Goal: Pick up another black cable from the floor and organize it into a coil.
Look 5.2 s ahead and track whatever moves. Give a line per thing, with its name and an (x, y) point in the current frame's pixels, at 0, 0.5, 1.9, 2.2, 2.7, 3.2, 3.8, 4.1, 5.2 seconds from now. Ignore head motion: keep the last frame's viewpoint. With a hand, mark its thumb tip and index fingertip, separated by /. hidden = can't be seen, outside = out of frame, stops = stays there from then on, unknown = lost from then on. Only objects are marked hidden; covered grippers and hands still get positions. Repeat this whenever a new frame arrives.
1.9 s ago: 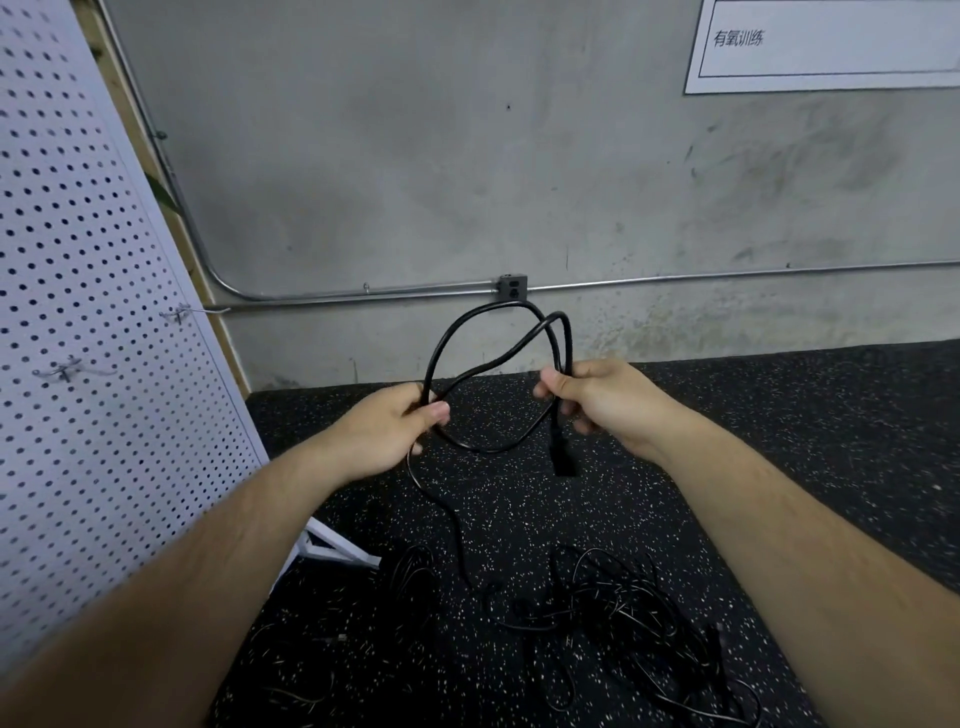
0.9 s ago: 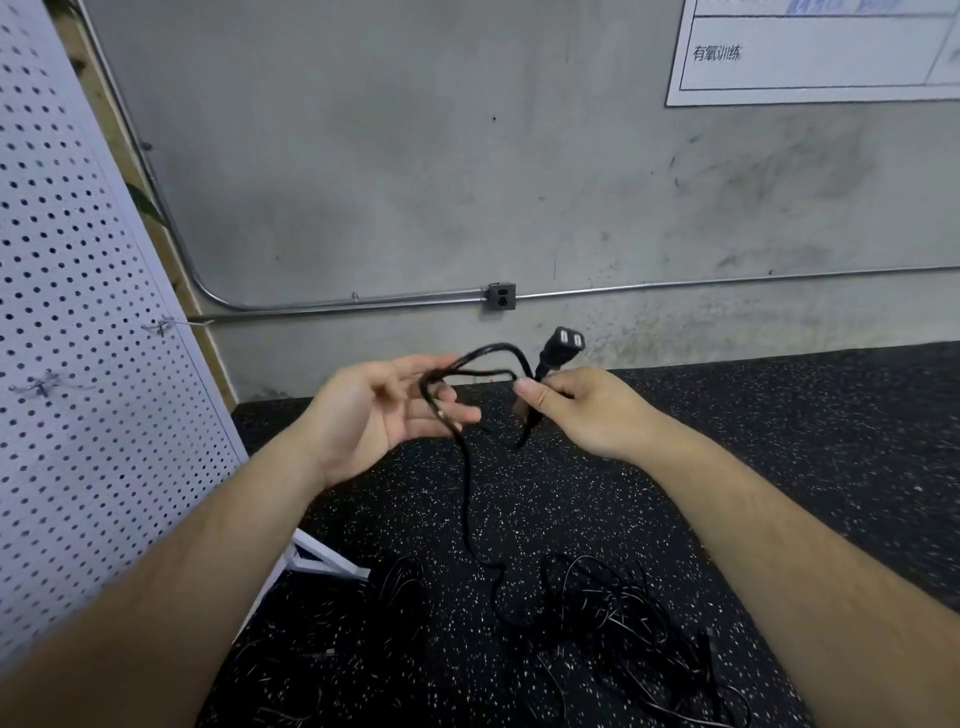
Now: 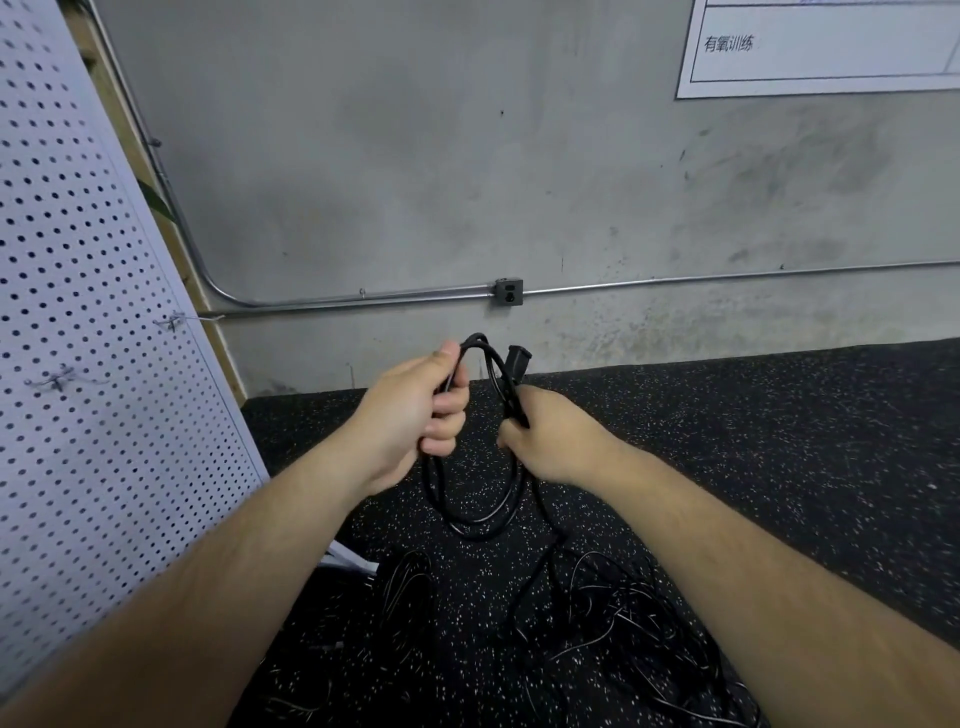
black power cable: (475, 435) (478, 425) (463, 377) (475, 365) (524, 382) (471, 411) (508, 470) (522, 509) (508, 383)
left hand: (453, 342)/(462, 380) (441, 342)/(456, 372) (391, 320)/(413, 305) (430, 353)/(437, 329) (513, 436)/(508, 378) (423, 386)/(458, 380) (465, 375)/(480, 392) (511, 359)/(511, 389) (454, 360)/(473, 380)
right hand: (504, 421)/(505, 426) (473, 390)/(480, 406) (518, 384)/(489, 382) (519, 382)/(489, 367) (533, 382)/(521, 362) (480, 436)/(487, 452) (494, 386)/(496, 351) (463, 425)/(457, 428) (551, 321)/(535, 334)

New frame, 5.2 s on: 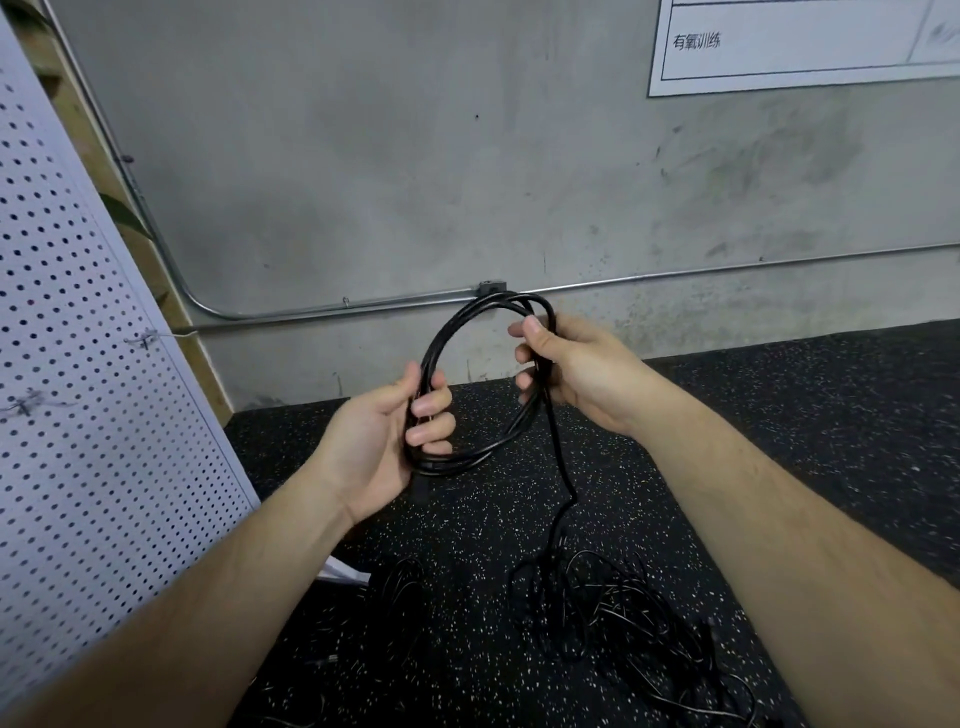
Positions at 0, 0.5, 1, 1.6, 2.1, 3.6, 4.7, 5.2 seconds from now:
black power cable: (480, 387) (488, 412) (420, 357) (376, 347) (373, 334) (463, 394) (474, 404) (405, 377)
left hand: (425, 367)/(443, 386) (448, 369)/(468, 419) (343, 311)/(365, 359) (338, 329)/(361, 361) (323, 316)/(357, 348) (438, 386)/(446, 408) (444, 364)/(420, 418) (383, 335)/(384, 385)
right hand: (521, 323)/(507, 337) (508, 326)/(519, 336) (522, 492)/(506, 505) (508, 370)/(511, 375) (498, 395)/(513, 403) (507, 415)/(526, 410) (533, 339)/(532, 397) (533, 439)/(534, 459)

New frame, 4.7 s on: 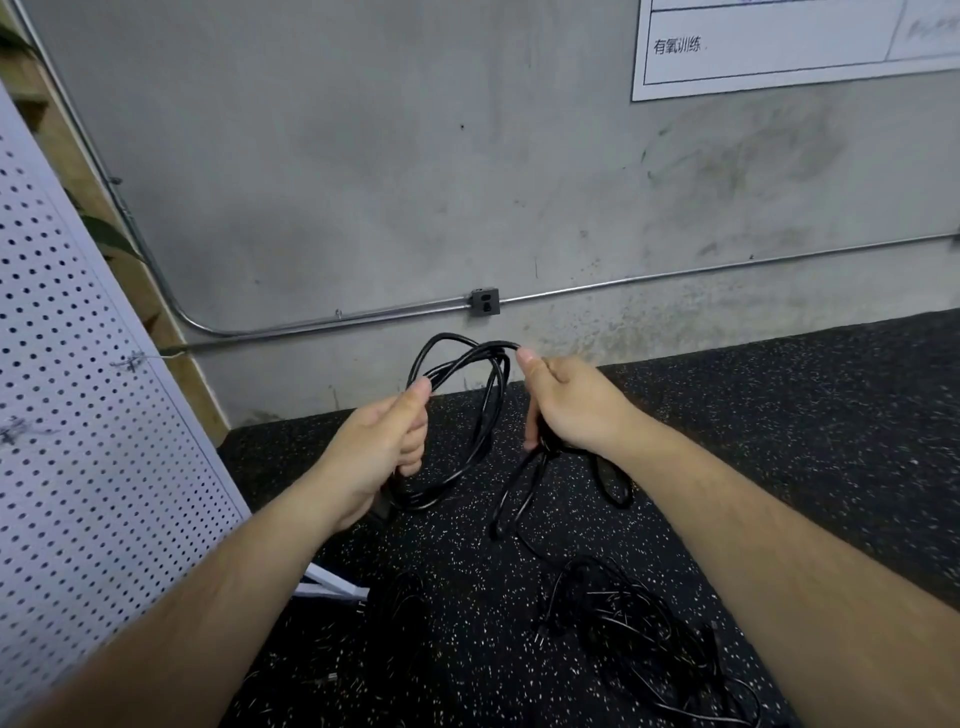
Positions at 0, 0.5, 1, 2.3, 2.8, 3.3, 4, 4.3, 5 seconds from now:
black power cable: (458, 417) (388, 392) (453, 396) (470, 405) (391, 368) (286, 376) (362, 373) (406, 389) (453, 422)
left hand: (426, 378)/(403, 433) (364, 351)/(366, 401) (480, 410)/(462, 402) (503, 432)/(489, 405) (425, 367)/(422, 376) (317, 369)/(313, 380) (390, 358)/(386, 388) (398, 364)/(391, 422) (425, 392)/(416, 443)
right hand: (515, 350)/(517, 407) (519, 450)/(521, 469) (509, 425)/(476, 414) (514, 415)/(484, 419) (509, 397)/(474, 433) (543, 380)/(537, 413) (477, 405)/(463, 416) (534, 382)/(513, 377) (484, 375)/(500, 380)

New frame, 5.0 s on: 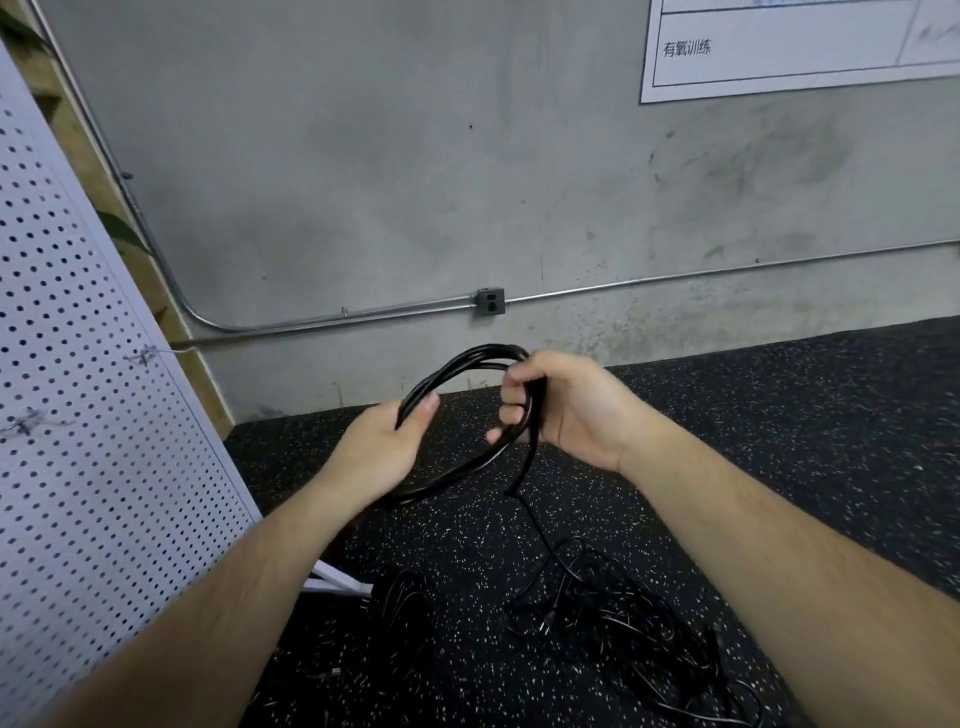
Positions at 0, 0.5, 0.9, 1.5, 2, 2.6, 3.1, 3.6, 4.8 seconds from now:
black power cable: (465, 420) (467, 408) (492, 396) (469, 440) (409, 390) (380, 393) (454, 415) (457, 438) (437, 412)
left hand: (437, 391)/(427, 440) (433, 383)/(427, 411) (448, 404)/(447, 409) (449, 387)/(457, 415) (376, 348)/(384, 375) (377, 367)/(392, 386) (454, 398)/(466, 420) (456, 377)/(451, 410) (422, 378)/(422, 390)
right hand: (497, 374)/(514, 379) (505, 330)/(494, 353) (555, 310)/(536, 338) (501, 325)/(474, 363) (476, 509)/(468, 465) (483, 500)/(478, 506) (468, 440)/(504, 424) (505, 390)/(553, 397) (479, 397)/(480, 417)

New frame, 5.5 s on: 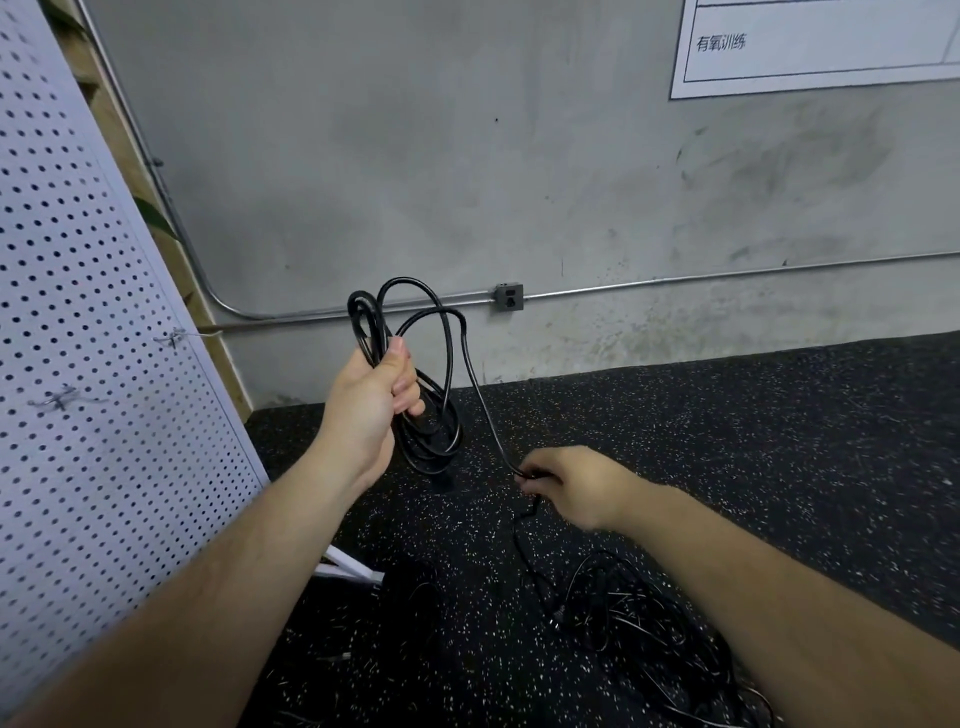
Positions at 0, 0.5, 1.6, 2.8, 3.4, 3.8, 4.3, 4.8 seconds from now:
black power cable: (410, 375) (413, 378) (443, 378) (476, 423) (480, 439) (491, 410) (511, 396) (505, 401)
left hand: (401, 340)/(403, 364) (411, 347)/(412, 364) (448, 359)/(417, 378) (499, 391)/(482, 404) (491, 389)/(456, 415) (458, 352)/(436, 388) (472, 364)/(506, 387) (496, 385)/(498, 416)
right hand: (529, 480)/(523, 480) (477, 443)/(480, 452) (547, 413)/(559, 418) (535, 384)/(521, 396) (487, 405)/(487, 407) (518, 359)/(525, 382) (568, 313)/(554, 363) (527, 324)/(513, 368)

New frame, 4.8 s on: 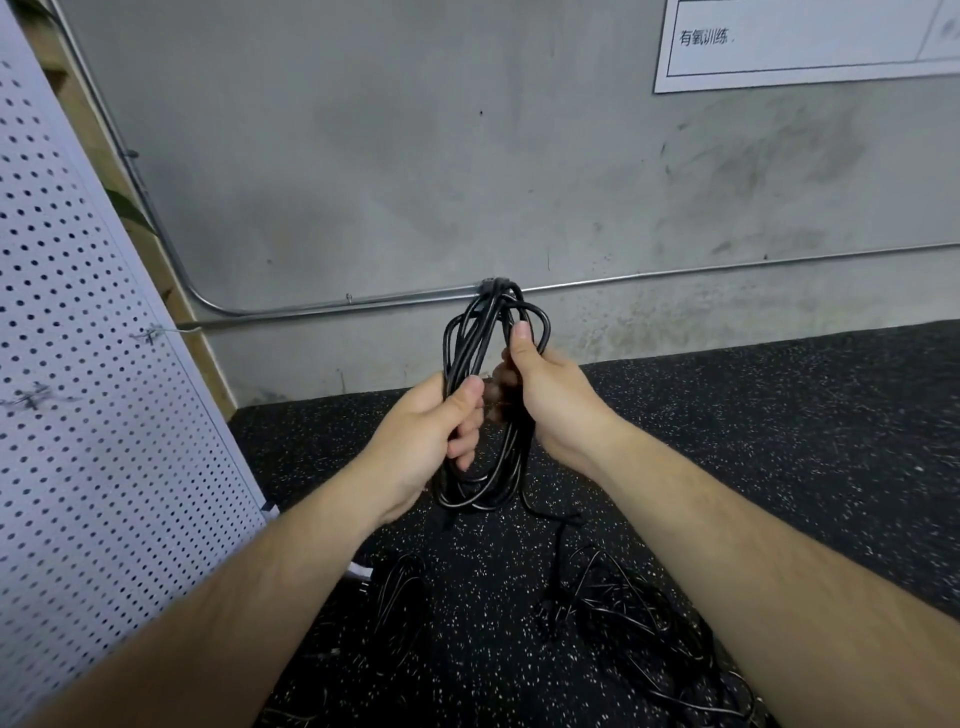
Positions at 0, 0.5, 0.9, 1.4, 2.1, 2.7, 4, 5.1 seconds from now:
black power cable: (487, 395) (423, 351) (391, 354) (456, 380) (438, 360) (373, 339) (397, 357) (448, 379)
left hand: (478, 378)/(481, 409) (403, 329)/(404, 356) (382, 338)/(381, 365) (452, 368)/(466, 375) (416, 316)/(415, 359) (359, 304)/(361, 347) (390, 323)/(398, 335) (430, 413)/(452, 368)
right hand: (509, 317)/(496, 361) (535, 497)/(535, 505) (572, 454)/(572, 469) (487, 364)/(482, 362) (510, 387)/(508, 390) (498, 433)/(486, 439) (528, 437)/(521, 444) (509, 379)/(487, 379)

